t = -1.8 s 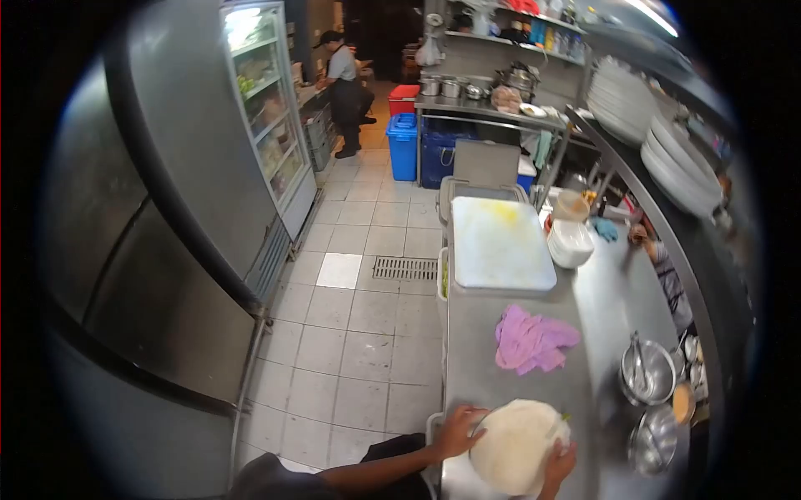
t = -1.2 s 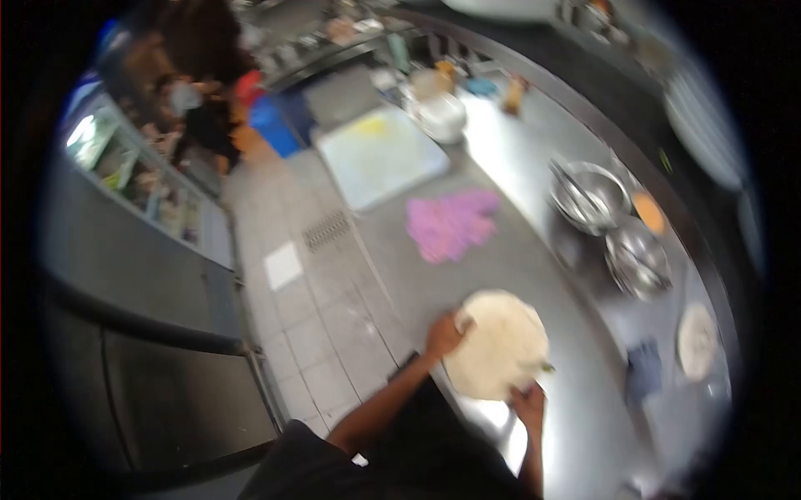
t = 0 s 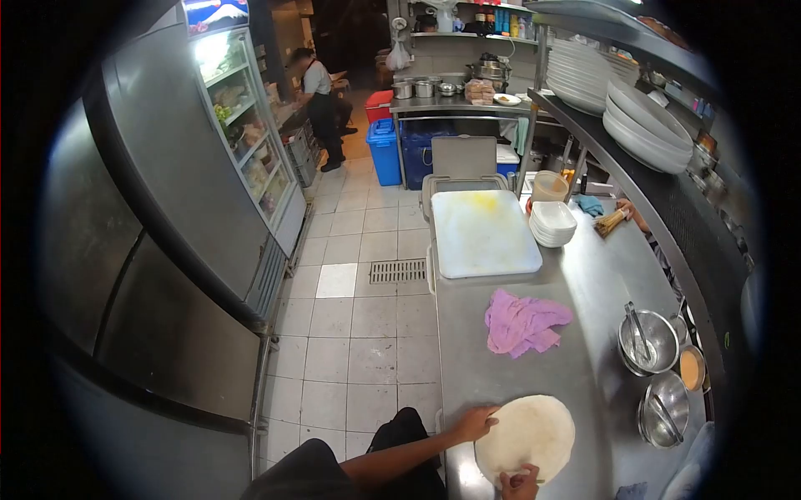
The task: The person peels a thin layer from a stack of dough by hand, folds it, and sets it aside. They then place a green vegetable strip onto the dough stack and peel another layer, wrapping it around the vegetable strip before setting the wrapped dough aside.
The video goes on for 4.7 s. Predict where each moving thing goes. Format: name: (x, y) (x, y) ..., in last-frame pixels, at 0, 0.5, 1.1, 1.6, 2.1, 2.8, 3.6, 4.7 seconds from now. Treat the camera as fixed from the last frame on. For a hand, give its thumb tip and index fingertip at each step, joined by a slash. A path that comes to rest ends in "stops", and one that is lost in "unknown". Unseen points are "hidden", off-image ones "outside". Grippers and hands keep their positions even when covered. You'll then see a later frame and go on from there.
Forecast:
left hand: (498, 419)/(499, 406) (510, 413)/(516, 400) (486, 430)/(487, 417) (502, 459)/(493, 435) (503, 459)/(493, 435) (497, 450)/(501, 441) (494, 450)/(493, 447) (489, 443)/(486, 439)
right hand: (503, 475)/(519, 467) (501, 475)/(506, 467) (504, 461)/(510, 458) (516, 455)/(517, 460) (516, 459)/(515, 459) (515, 460)/(513, 459) (494, 474)/(497, 471) (500, 457)/(498, 458)

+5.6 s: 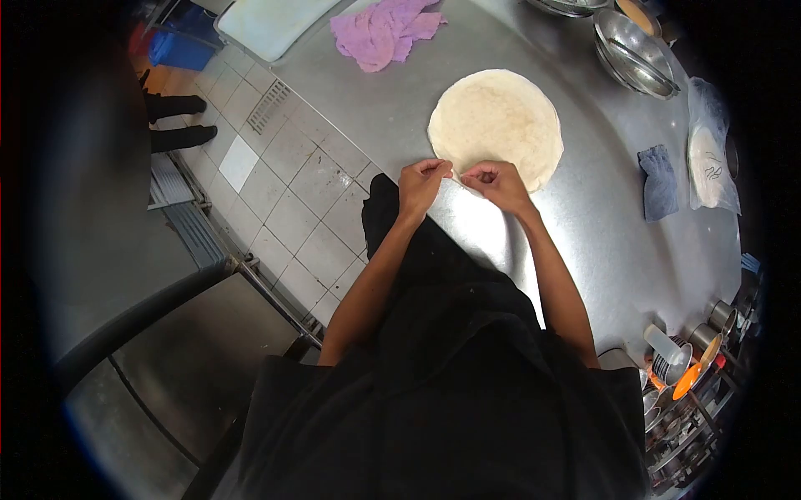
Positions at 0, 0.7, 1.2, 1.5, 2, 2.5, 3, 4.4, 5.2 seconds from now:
stack of thin round dough sheets: (496, 130) (498, 131) (498, 130) (502, 133) (486, 171) (461, 161) (620, 132) (590, 185) (617, 162)
left hand: (448, 163)/(446, 165) (461, 153)/(455, 153) (441, 147)/(420, 130) (469, 111)/(447, 112) (458, 142)/(465, 147) (454, 141)/(480, 132) (619, 128)/(599, 111) (638, 177)/(619, 166) (622, 122)/(605, 121)
right hand: (465, 184)/(467, 181) (476, 165)/(476, 163) (475, 158)/(474, 159) (541, 142)/(567, 135) (561, 130)/(522, 117) (486, 155)/(493, 119) (623, 140)/(627, 137) (600, 153)/(602, 149) (631, 152)/(632, 127)

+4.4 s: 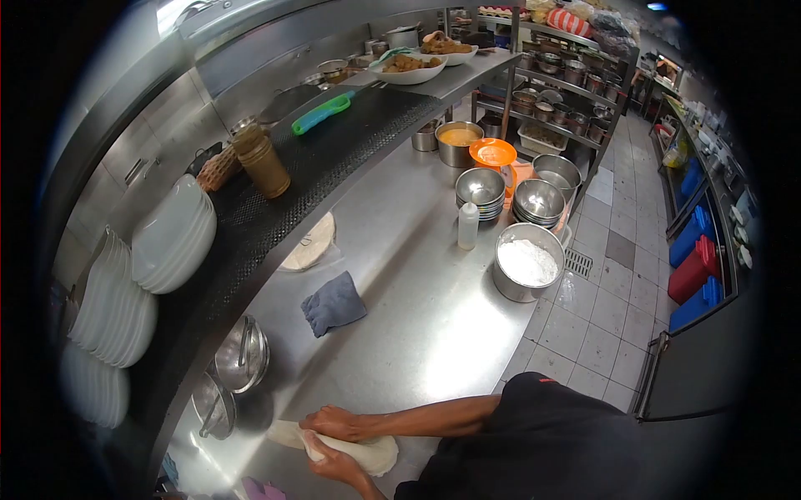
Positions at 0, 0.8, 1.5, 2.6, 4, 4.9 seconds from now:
stack of thin round dough sheets: (335, 446) (310, 441) (315, 452) (312, 444) (317, 481) outside
left hand: (310, 433)/(314, 429) (283, 447)/(292, 434) (278, 457)/(290, 433) (277, 452)/(284, 442) (294, 485)/(301, 476) outside
right hand: (313, 438)/(311, 431) (294, 460)/(281, 453) (300, 436)/(288, 429) (298, 452)/(281, 446) (309, 479)/(299, 473) outside/(300, 495)

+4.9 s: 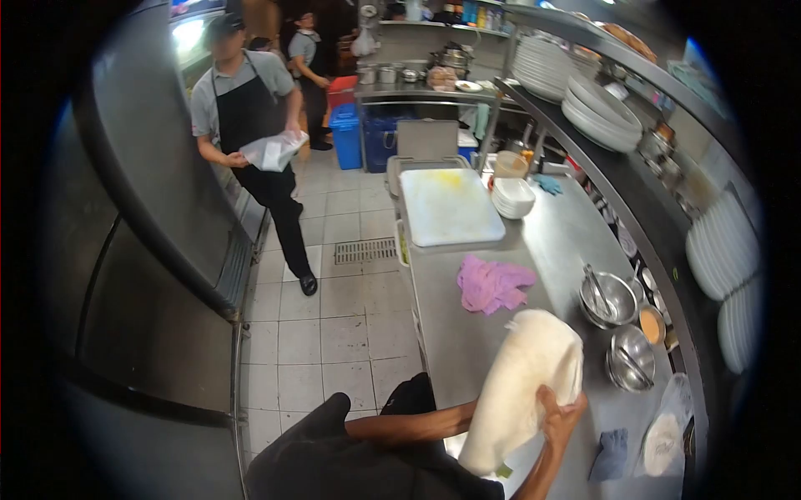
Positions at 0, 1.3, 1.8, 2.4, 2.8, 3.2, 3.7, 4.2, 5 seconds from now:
stack of thin round dough sheets: (523, 385) (556, 413) (539, 409) (567, 398) (565, 405) (548, 412) (554, 403) (549, 392) (571, 427)
left hand: (523, 353)/(546, 376) (564, 379)/(563, 388) (566, 386)/(562, 398) (570, 403)/(562, 398) (566, 375)/(558, 377) (557, 381)/(556, 388) (540, 378)/(563, 391) (536, 380)/(536, 381) (566, 403)/(566, 390)
right hand: (543, 388)/(554, 378) (558, 426)/(570, 381) (544, 395)/(547, 393) (569, 405)/(582, 389) (564, 425)/(586, 388) (564, 430)/(565, 383) (574, 399)/(580, 390) (572, 400)/(574, 392) (585, 426)/(599, 412)

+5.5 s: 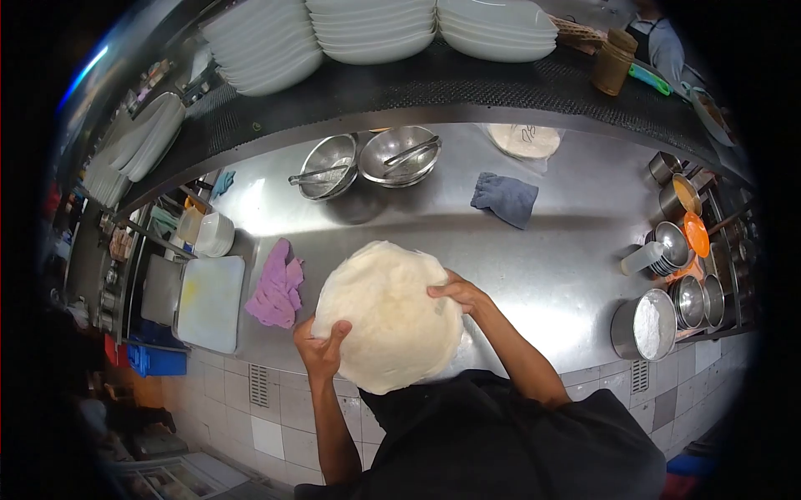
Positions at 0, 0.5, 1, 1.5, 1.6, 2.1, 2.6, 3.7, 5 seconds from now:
stack of thin round dough sheets: (388, 316) (360, 289) (357, 326) (362, 316) (359, 315) (356, 300) (362, 326) (352, 308) (391, 299)
left hand: (346, 317)/(341, 308) (370, 304)/(360, 303) (338, 300)/(337, 291) (327, 332)/(335, 318) (323, 311)/(333, 297) (358, 309)/(353, 307) (327, 304)/(329, 293) (330, 306)/(328, 291) (333, 320)/(331, 312)
right hand: (425, 294)/(410, 272) (385, 291)/(389, 280) (352, 340)/(341, 325) (362, 295)/(368, 289) (361, 293)/(369, 286) (371, 290)/(372, 280) (353, 341)/(346, 326) (360, 308)/(359, 291) (441, 307)/(431, 264)

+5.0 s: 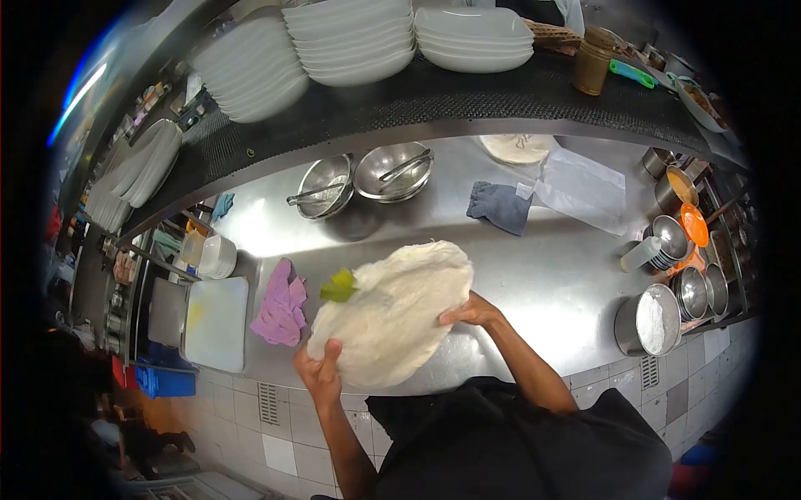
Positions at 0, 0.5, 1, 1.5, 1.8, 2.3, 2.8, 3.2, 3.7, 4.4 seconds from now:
stack of thin round dough sheets: (390, 312) (395, 317) (401, 322) (403, 298) (391, 286) (396, 330) (372, 341) (376, 337) (369, 346) (394, 333)
left hand: (334, 335)/(332, 328) (348, 307)/(347, 309) (372, 306)/(373, 300) (389, 316)/(387, 314) (353, 329)/(346, 318) (367, 330)/(369, 337) (376, 339)/(385, 338) (349, 335)/(358, 331) (366, 331)/(370, 318) (349, 327)/(374, 319)
right hand: (440, 317)/(429, 276) (428, 332)/(415, 301) (418, 338)/(412, 324) (411, 283)/(414, 273) (422, 276)/(418, 264) (424, 314)/(428, 308) (390, 342)/(395, 342) (393, 340)/(393, 343) (385, 358)/(369, 355) (414, 319)/(419, 313)

